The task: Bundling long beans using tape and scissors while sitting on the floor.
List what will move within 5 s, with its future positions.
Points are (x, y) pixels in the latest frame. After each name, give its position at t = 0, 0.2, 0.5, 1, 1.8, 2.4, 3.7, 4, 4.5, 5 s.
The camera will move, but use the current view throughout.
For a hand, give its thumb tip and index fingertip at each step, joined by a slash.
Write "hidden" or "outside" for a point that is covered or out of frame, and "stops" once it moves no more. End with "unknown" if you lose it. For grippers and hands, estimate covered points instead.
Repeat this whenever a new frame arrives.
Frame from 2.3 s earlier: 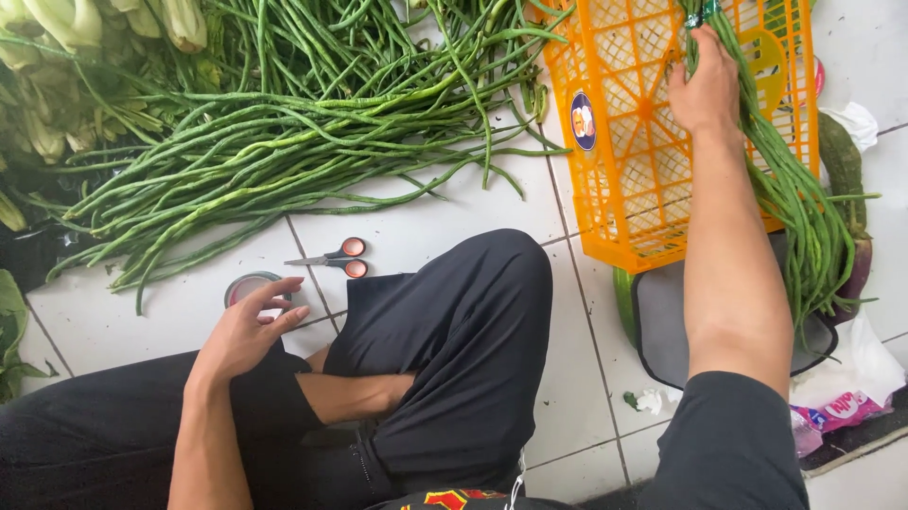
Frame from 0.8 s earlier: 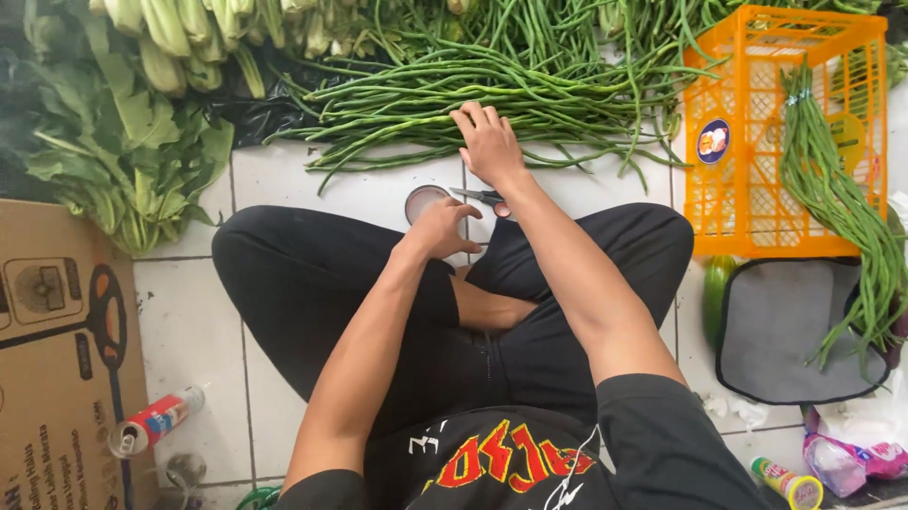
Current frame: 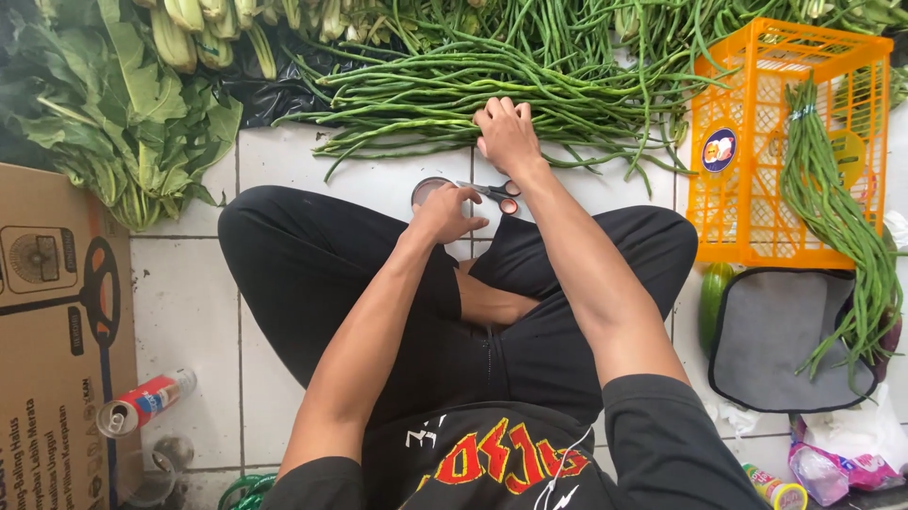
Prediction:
handful of long beans: hidden hidden (486, 126) (482, 150) (502, 138) (505, 134) (493, 139) (497, 163) (489, 198) (497, 151)
left hand: (482, 222)/(479, 204) (484, 214)/(481, 200) (460, 152)/(465, 147) (410, 130)/(417, 124) (403, 137)/(391, 100) (410, 123)/(412, 99) (290, 99)/(330, 105) (341, 93)/(372, 92) (416, 109)/(449, 109) (328, 105)/(356, 108)
right hand: (482, 140)/(483, 123) (484, 134)/(485, 122) (486, 131)/(485, 121) (490, 163)/(494, 157) (540, 147)/(550, 143) (540, 147)/(560, 147) (619, 133)/(624, 142) (684, 153)/(675, 143) (462, 206)/(464, 145) (544, 174)/(568, 172)

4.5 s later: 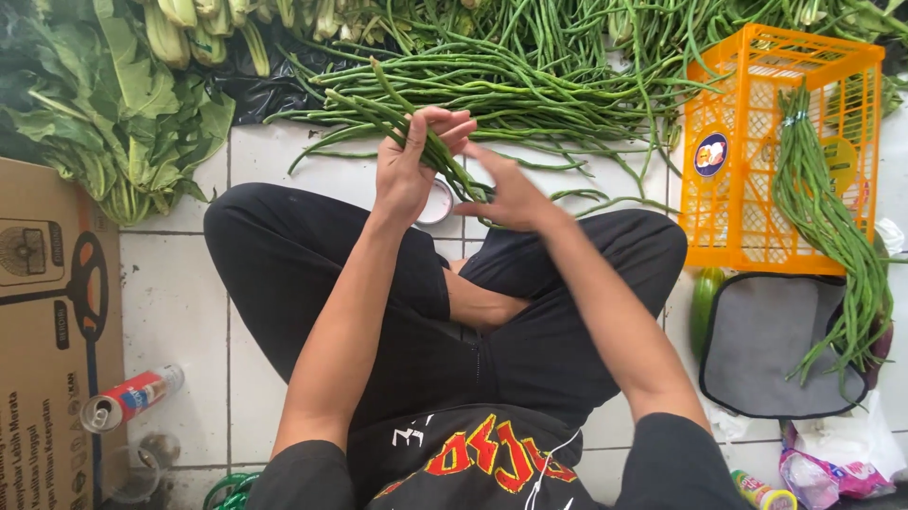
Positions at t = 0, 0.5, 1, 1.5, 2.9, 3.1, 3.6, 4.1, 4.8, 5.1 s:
handful of long beans: (482, 205) (490, 158) (492, 193) (485, 195) (508, 195) (517, 213) (505, 228) stops
left hand: (409, 116)/(442, 116) (321, 110)/(350, 114) (376, 148)/(393, 158) (376, 140)/(394, 152) (391, 148)/(425, 171) (419, 151)/(443, 176) (450, 177)/(451, 157) (430, 167)/(444, 163) (443, 175)/(459, 160) (429, 168)/(448, 155)
right hand: (455, 213)/(458, 152) (538, 181)/(562, 180) (503, 161)/(506, 142) (467, 138)/(468, 129) (555, 209)/(570, 201) (550, 219)/(559, 187) (468, 209)/(469, 210) (474, 200)/(470, 198) stops

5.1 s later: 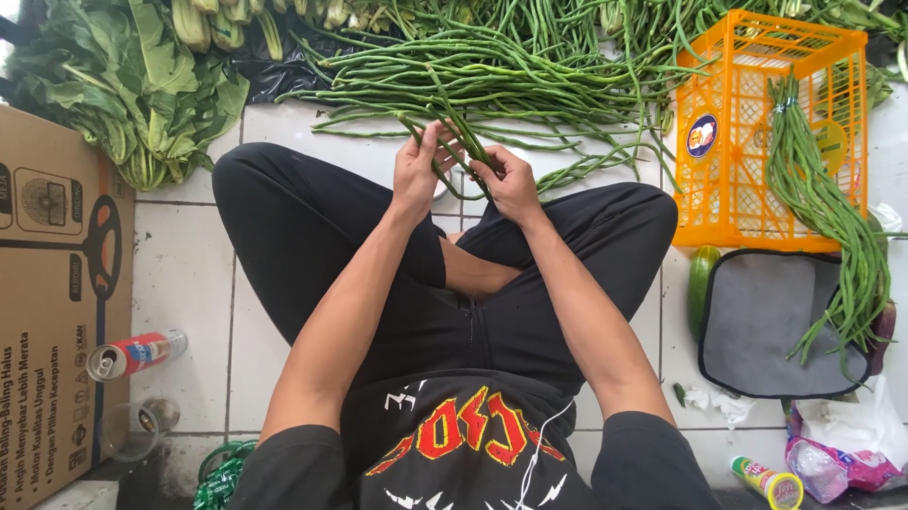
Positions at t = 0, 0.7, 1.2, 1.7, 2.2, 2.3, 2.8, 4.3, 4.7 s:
handful of long beans: (499, 188) (498, 188) (498, 187) (496, 186) (499, 186) (499, 182) (496, 141) (482, 144) (481, 146)
black and orange scissors: (489, 172) (489, 172) (489, 172) (489, 172) (489, 172) (489, 172) (488, 164) (505, 118) (503, 118)
left hand: (428, 128)/(446, 119) (439, 131)/(449, 138) (432, 126)/(448, 120) (418, 123)/(436, 114) (433, 126)/(450, 116) (432, 121)/(447, 112) (408, 67)/(421, 59) (455, 92)/(470, 97) (456, 91)/(470, 99)
right hand: (470, 161)/(470, 156) (465, 163)/(466, 155) (461, 168)/(464, 157) (458, 173)/(462, 164) (455, 177)/(471, 162) (458, 170)/(484, 165) (501, 182)/(501, 165) (498, 143)/(496, 122) (497, 143)/(494, 124)

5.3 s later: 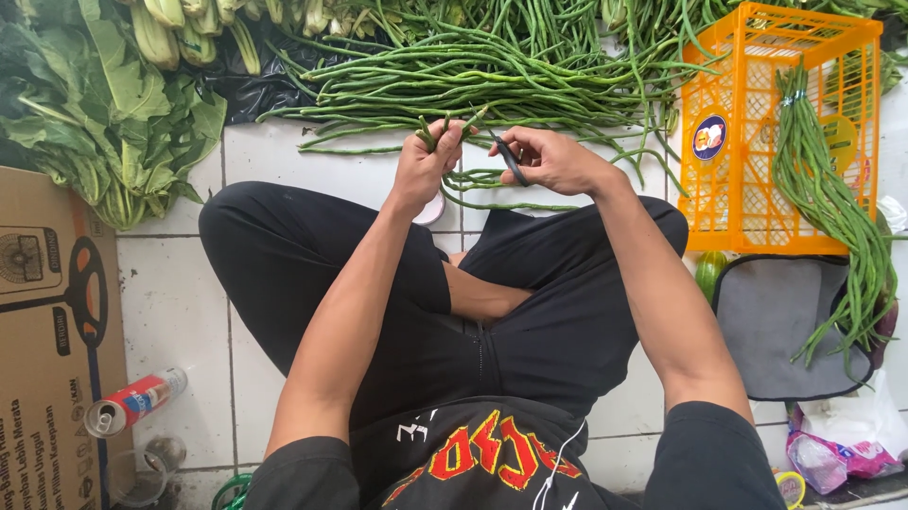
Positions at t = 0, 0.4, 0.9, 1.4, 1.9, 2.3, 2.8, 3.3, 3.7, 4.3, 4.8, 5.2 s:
handful of long beans: (485, 178) (484, 179) (485, 178) (485, 179) (485, 179) (485, 179) (480, 178) (490, 195) (485, 194) (509, 179) (495, 204) (497, 206)
black and orange scissors: (506, 153) (505, 154) (503, 145) (507, 148) (512, 137) (507, 140) (492, 146) (470, 150) (452, 166) stops
left hand: (456, 126)/(471, 134) (456, 125)/(472, 133) (454, 125)/(471, 132) (457, 128)/(474, 133) (453, 124)/(470, 129) (442, 116)/(462, 127) (451, 120)/(433, 142) (487, 172)/(455, 180) (423, 115)/(417, 159) (369, 120)/(393, 155) (423, 137)/(427, 140) (393, 138)/(431, 118)
right hand: (500, 180)/(497, 158) (495, 181)/(495, 161) (497, 177)/(500, 148) (501, 180)/(503, 157) (500, 162)/(509, 146) (494, 163)/(501, 148) (498, 170)/(509, 160) (487, 165)/(479, 163) (450, 183)/(456, 192) (526, 197)/(539, 171) (450, 199)/(453, 178) (456, 192)/(455, 176)

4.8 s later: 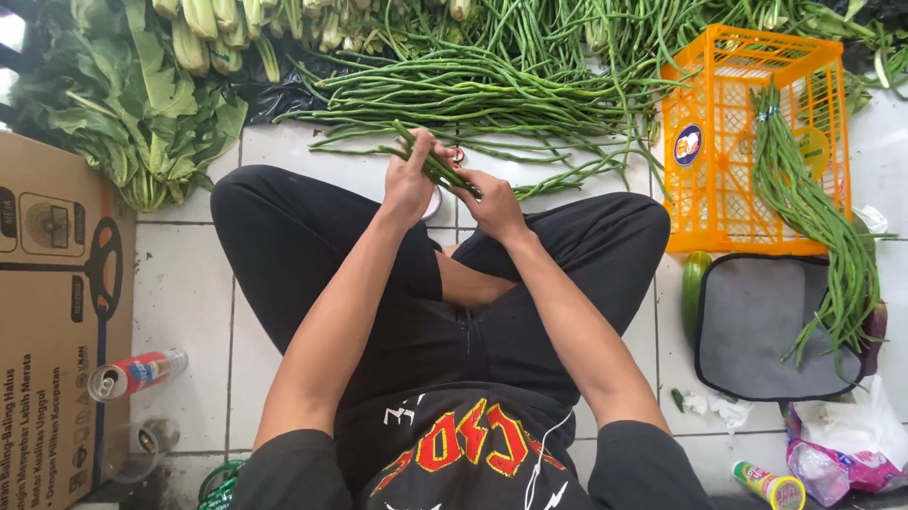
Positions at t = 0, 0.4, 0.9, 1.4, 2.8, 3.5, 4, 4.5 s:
left hand: (425, 132)/(428, 136) (398, 131)/(433, 118) (365, 124)/(366, 133) (417, 134)/(439, 123) (431, 137)/(432, 131) (443, 166)/(444, 141) (438, 148)/(447, 129) (428, 144)/(446, 134)

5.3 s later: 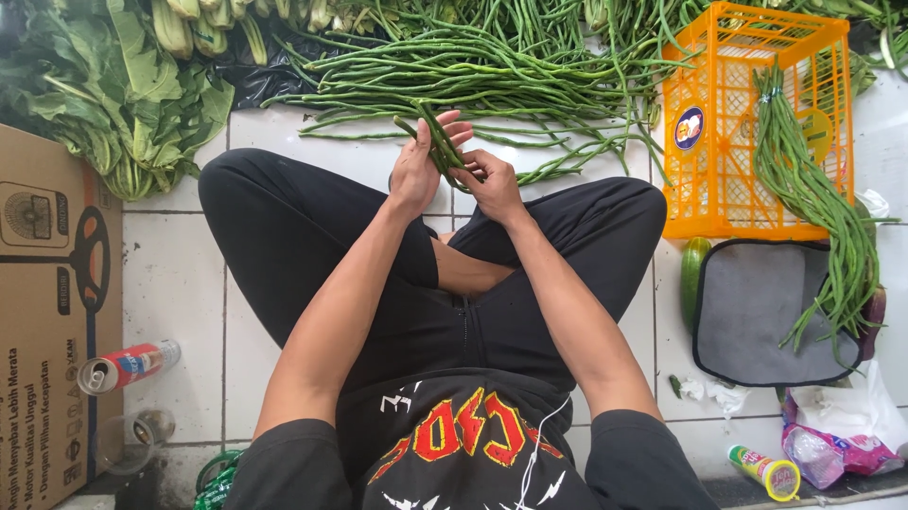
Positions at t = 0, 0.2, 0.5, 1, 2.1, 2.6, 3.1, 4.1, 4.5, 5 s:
handful of long beans: (484, 184) (484, 185) (484, 184) (484, 185) (479, 191) (485, 193) (528, 131) (491, 177) (494, 173) (486, 170)
roll of tape: (414, 184) (414, 184) (414, 184) (414, 184) (414, 184) (414, 184) (414, 184) (414, 184) (424, 182) (432, 167)
left hand: (417, 119)/(456, 109) (419, 120)/(457, 113) (419, 121)/(459, 117) (425, 125)/(458, 126) (429, 127)/(437, 150) (378, 105)/(386, 154) (382, 108)/(392, 144) (441, 132)/(442, 151) (439, 216)/(425, 158) (432, 198)/(430, 143)
right hand: (449, 171)/(452, 164) (450, 171)/(453, 165) (448, 174)/(452, 164) (449, 173)/(451, 162) (436, 182)/(439, 187) (460, 203)/(483, 203) (588, 125)/(591, 125) (428, 176)/(436, 165) (439, 152)/(444, 151) (425, 157)/(430, 158)

